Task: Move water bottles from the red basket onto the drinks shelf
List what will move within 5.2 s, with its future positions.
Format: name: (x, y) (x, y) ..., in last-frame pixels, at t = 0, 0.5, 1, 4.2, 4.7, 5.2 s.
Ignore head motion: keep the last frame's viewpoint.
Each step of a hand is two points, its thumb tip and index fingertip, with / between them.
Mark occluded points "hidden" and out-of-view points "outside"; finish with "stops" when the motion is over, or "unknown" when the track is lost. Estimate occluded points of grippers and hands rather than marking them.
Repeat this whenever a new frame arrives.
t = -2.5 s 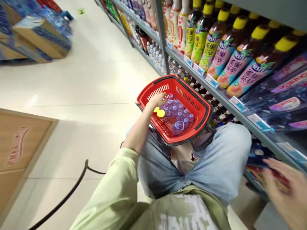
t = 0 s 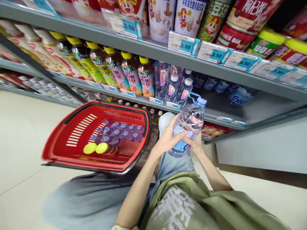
large water bottle with blue handle: (188, 127) (189, 131) (202, 129) (252, 107) (251, 106) (231, 96)
left hand: (186, 131)/(182, 114) (185, 131)/(183, 119) (201, 162)/(202, 148) (185, 139)/(187, 137) stops
right hand: (182, 140)/(190, 120) (196, 129)/(189, 126) (215, 126)/(191, 117) (240, 106)/(273, 114) (244, 102)/(269, 111) (223, 96)/(245, 87)

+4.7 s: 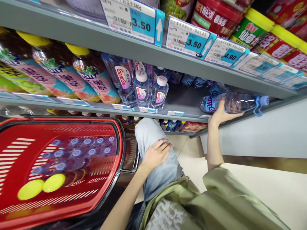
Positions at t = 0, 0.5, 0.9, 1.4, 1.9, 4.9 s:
large water bottle with blue handle: (232, 103) (210, 94) (211, 98) (221, 99) (231, 102) hidden
right hand: (225, 99)/(247, 106) (204, 94)/(225, 82) (209, 98)/(218, 87) (201, 103)/(229, 95) (206, 106)/(230, 99) unknown

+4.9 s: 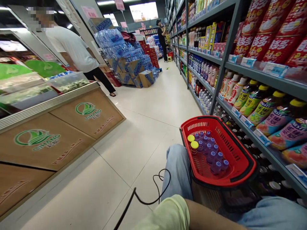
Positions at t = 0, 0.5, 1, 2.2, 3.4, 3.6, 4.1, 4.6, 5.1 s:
small water bottle with blue cap: hidden hidden hidden (218, 162) (241, 148) (250, 152) (260, 158) (258, 159) (261, 161)

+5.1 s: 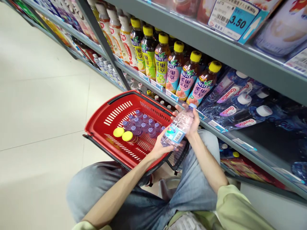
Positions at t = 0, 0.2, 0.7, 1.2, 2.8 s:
small water bottle with blue cap: (178, 127) (179, 129) (174, 131) (172, 131) (294, 160)
left hand: (175, 147)/(175, 127) (164, 141)/(180, 141) (161, 134)/(177, 149) (165, 133)/(169, 132) (175, 151)/(178, 146)
right hand: (193, 106)/(183, 107) (194, 107)/(185, 108) (187, 110)/(183, 114) (171, 121)/(169, 121) (269, 152)/outside

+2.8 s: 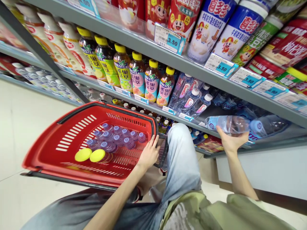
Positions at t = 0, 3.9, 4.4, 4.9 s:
small water bottle with blue cap: (229, 125) (230, 107) (237, 111) (246, 117)
right hand: (217, 124)/(236, 120) (226, 113)/(239, 113) unknown

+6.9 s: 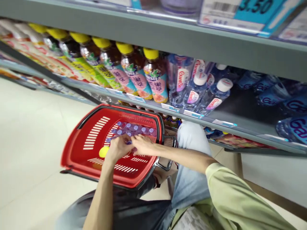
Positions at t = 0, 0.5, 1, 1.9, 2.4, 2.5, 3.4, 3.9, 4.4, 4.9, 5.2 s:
small water bottle with blue cap: (128, 143) (122, 149) (131, 167) (127, 166) (130, 165) (130, 165) (121, 164) (123, 175) (121, 176) (126, 154) (124, 156)
left hand: (133, 143)/(130, 142) (109, 148)/(111, 144) (110, 141)/(115, 139) (104, 139)/(104, 141) (106, 140)/(104, 141) (106, 139)/(105, 141) (81, 153)/(84, 144) (84, 157)/(88, 146) (81, 158)/(90, 148) (109, 140)/(105, 140) (106, 142)/(102, 141)
right hand: (133, 154)/(131, 139) (121, 164)/(121, 146) (120, 155)/(119, 172) (116, 164)/(121, 176) (122, 159)/(122, 175) (120, 161)/(122, 176) (116, 165)/(120, 160) (121, 168)/(114, 180) (118, 178)/(117, 180) (120, 170)/(124, 153) (122, 178)/(120, 157)

